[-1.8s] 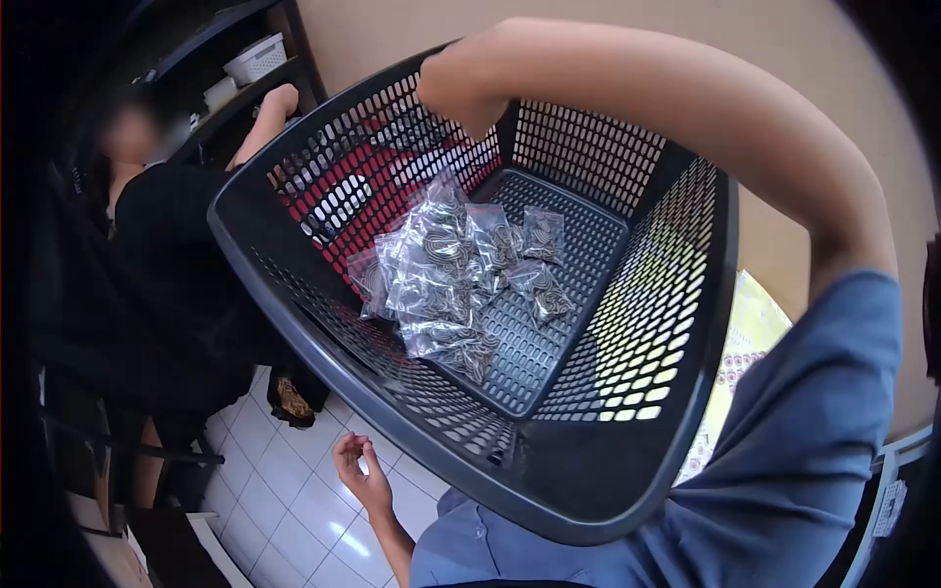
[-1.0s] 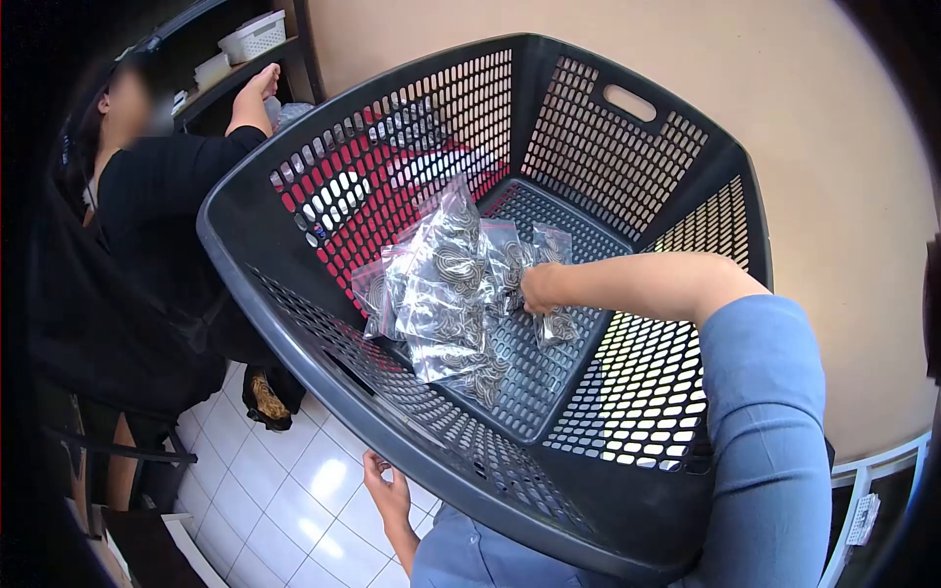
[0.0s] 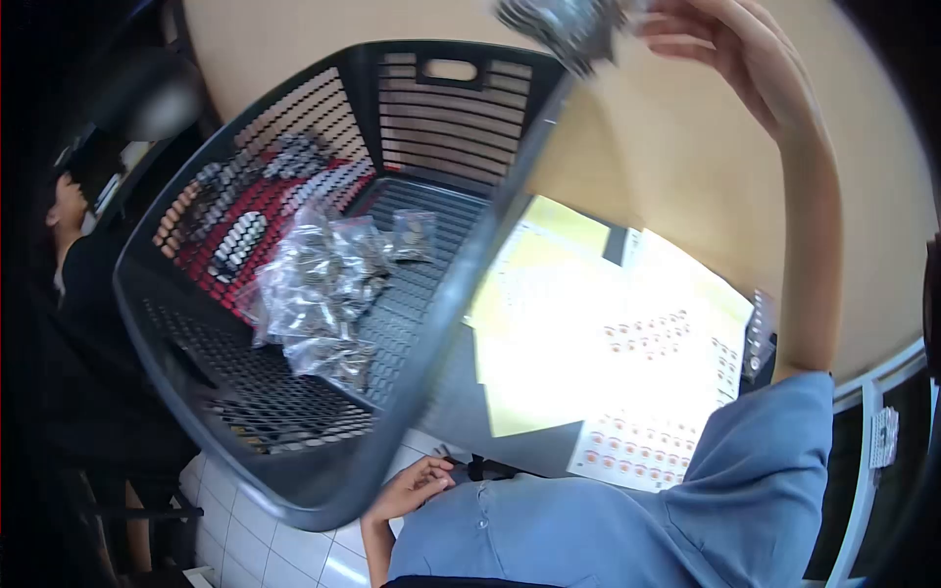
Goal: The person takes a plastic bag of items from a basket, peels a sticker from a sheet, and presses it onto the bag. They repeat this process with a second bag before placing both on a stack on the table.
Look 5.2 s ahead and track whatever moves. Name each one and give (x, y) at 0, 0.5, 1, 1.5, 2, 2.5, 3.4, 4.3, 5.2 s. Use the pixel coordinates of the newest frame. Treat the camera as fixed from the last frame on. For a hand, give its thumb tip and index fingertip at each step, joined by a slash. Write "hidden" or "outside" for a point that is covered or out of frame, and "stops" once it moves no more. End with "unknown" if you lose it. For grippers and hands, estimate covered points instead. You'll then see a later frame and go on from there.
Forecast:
clear zip bag of dark striped pieces: (566, 29) (675, 368) (670, 370) (660, 334) (660, 325) (663, 326) (673, 330) (667, 329) (629, 319)
left hand: (444, 483)/(448, 470) (674, 359)/(672, 338) (680, 343)/(677, 342) (678, 317)/(680, 309) (678, 308)/(679, 302) (677, 317)/(678, 261) (666, 302)/(656, 233) (665, 304)/(657, 230) (636, 296)/(641, 307)
right hand: outside (709, 349)/(696, 356) (699, 345)/(696, 341) (691, 322)/(691, 319) (692, 311)/(694, 314) (689, 318)/(691, 316) (702, 325)/(701, 319) (695, 326)/(701, 329) (680, 344)/(678, 332)

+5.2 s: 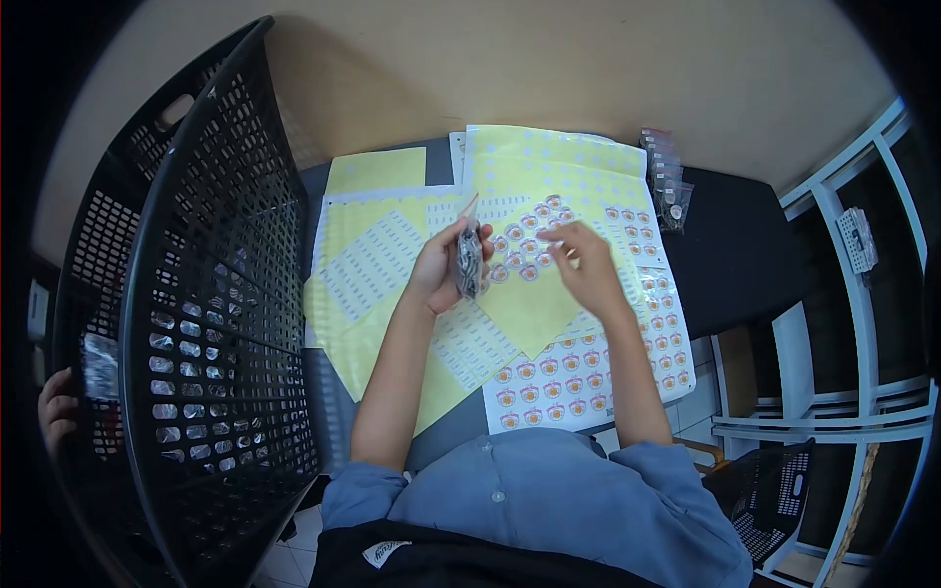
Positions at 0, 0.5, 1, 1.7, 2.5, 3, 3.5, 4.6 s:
clear zip bag of dark striped pieces: (469, 253) (477, 265) (480, 271) (484, 270) (497, 267) (500, 251) (501, 250) (511, 247)
round pink and orange logo sticker: (528, 272) (527, 272) (527, 274) (530, 282) (550, 268) (517, 260) (508, 253) (521, 257)
left hand: (463, 223)/(476, 233) (476, 236)/(492, 246) (476, 239)/(497, 231) (480, 239)/(503, 239) (489, 233)/(511, 235) (493, 234)/(500, 211) (494, 229)/(502, 210) (519, 263)/(511, 209)
right hand: (553, 250)/(544, 237) (534, 272)/(535, 266) (538, 272)/(538, 272) (543, 284)/(543, 283) (559, 272)/(559, 275) (536, 264)/(544, 257) (530, 256)/(536, 247) (531, 260)/(549, 246)

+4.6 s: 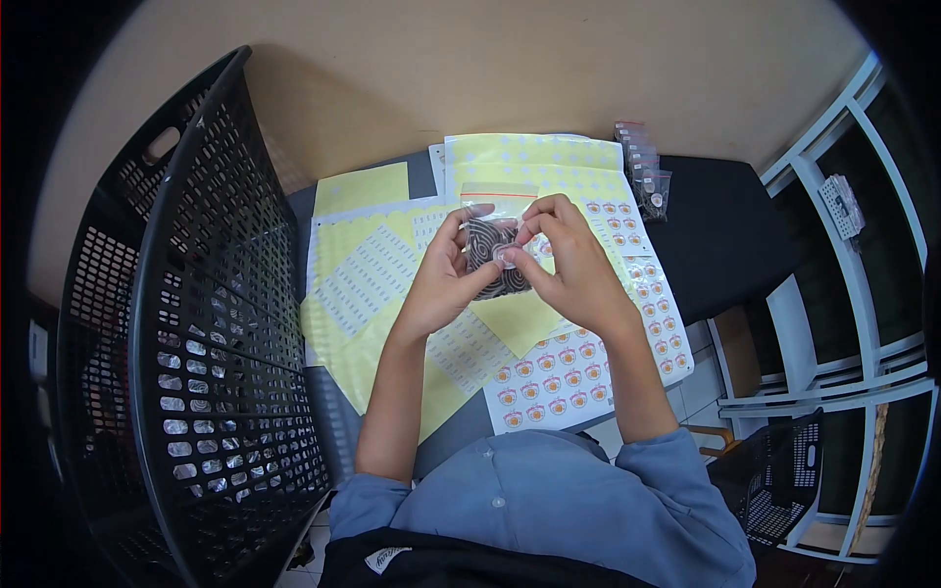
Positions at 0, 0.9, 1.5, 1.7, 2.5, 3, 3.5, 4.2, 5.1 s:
clear zip bag of dark striped pieces: (496, 247) (502, 241) (564, 244) (604, 234) (667, 178) (489, 324) (369, 377) (360, 374) (388, 363)
round pink and orange logo sticker: (504, 254) (512, 250) (572, 255) (611, 248) (669, 186) (503, 339) (375, 384) (361, 384) (385, 369)
left hand: (504, 261)/(492, 211) (508, 264)/(496, 206) (575, 233)/(552, 206) (616, 230)/(596, 202) (403, 339)/(378, 323) (490, 342)/(477, 320) (362, 383)/(358, 366) (347, 386)/(350, 365) (375, 366)/(384, 349)
right hand: (515, 257)/(531, 242) (527, 238)/(556, 212) (586, 264)/(611, 220) (618, 277)/(622, 235) (671, 204)/(670, 189) (541, 345)/(524, 313) (435, 349)/(421, 315) (434, 349)/(424, 325) (435, 347)/(428, 329)

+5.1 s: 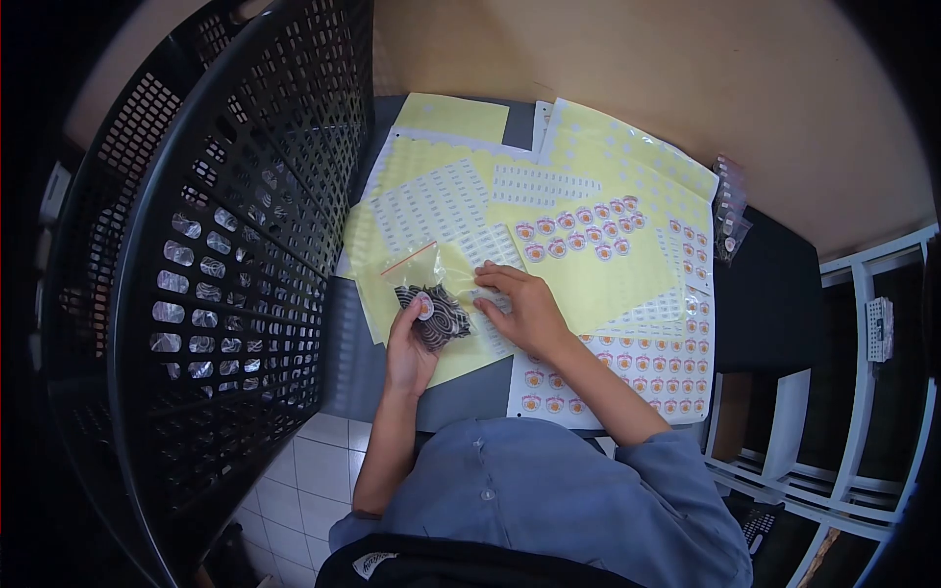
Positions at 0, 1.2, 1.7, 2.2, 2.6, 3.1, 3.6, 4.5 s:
clear zip bag of dark striped pieces: (428, 303) (484, 309) (495, 313) (528, 317) (591, 321) (739, 269) (720, 247) (753, 275)
round pink and orange logo sticker: (422, 307) (500, 323) (509, 327) (543, 331) (595, 336) (732, 280) (719, 254) (757, 275)
small white label sticker: hidden (494, 286) (492, 288) (539, 288) (614, 291) hidden hidden hidden
left hand: (413, 301)/(428, 286) (497, 319)/(479, 274) (515, 323)/(497, 278) (554, 332)/(543, 284) (622, 332)/(615, 284) (668, 310)/(631, 240) (422, 347)/(385, 329) (423, 387)/(395, 364)
right hand: (483, 303)/(483, 282) (497, 290)/(499, 284) (504, 290)/(514, 284) (545, 290)/(584, 292) (641, 294)/(670, 283) (748, 292)/(753, 277) (729, 265)/(740, 257) (789, 160)/(786, 156)

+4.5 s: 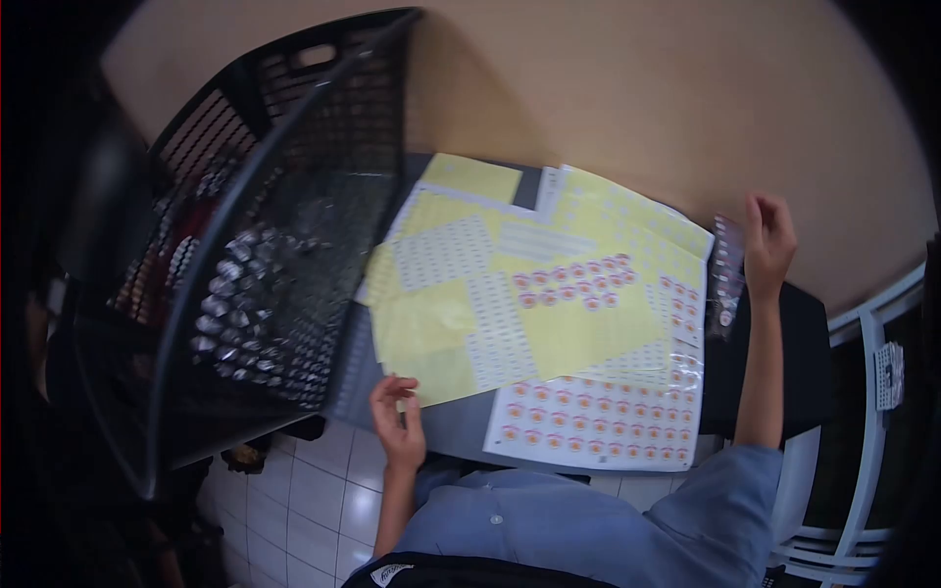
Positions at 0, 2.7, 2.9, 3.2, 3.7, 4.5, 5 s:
clear zip bag of dark striped pieces: hidden hidden hidden outside (604, 263) (586, 306) (585, 310)

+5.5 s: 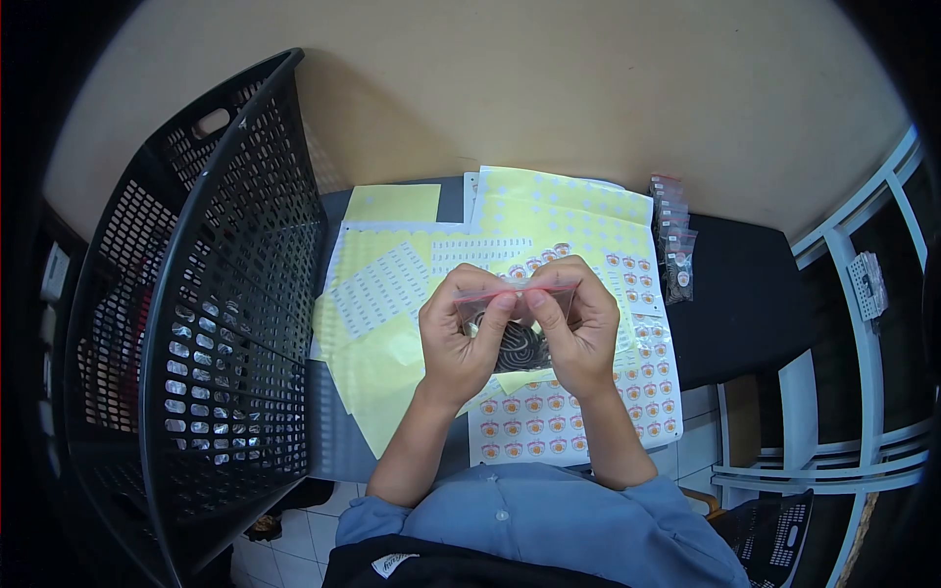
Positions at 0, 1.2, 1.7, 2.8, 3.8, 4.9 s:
clear zip bag of dark striped pieces: (513, 331) (483, 291) (499, 300) (499, 303) (485, 304) (511, 311)
left hand: (509, 297)/(504, 290) (501, 277)/(462, 216) (493, 270)/(441, 204) (490, 273)/(439, 200) (482, 278)/(423, 194) (479, 268)/(488, 271)
right hand: (527, 296)/(531, 291) (521, 277)/(517, 271) (549, 269)/(526, 268) (530, 287)/(539, 257) (505, 281)/(509, 276) (543, 266)/(536, 269)

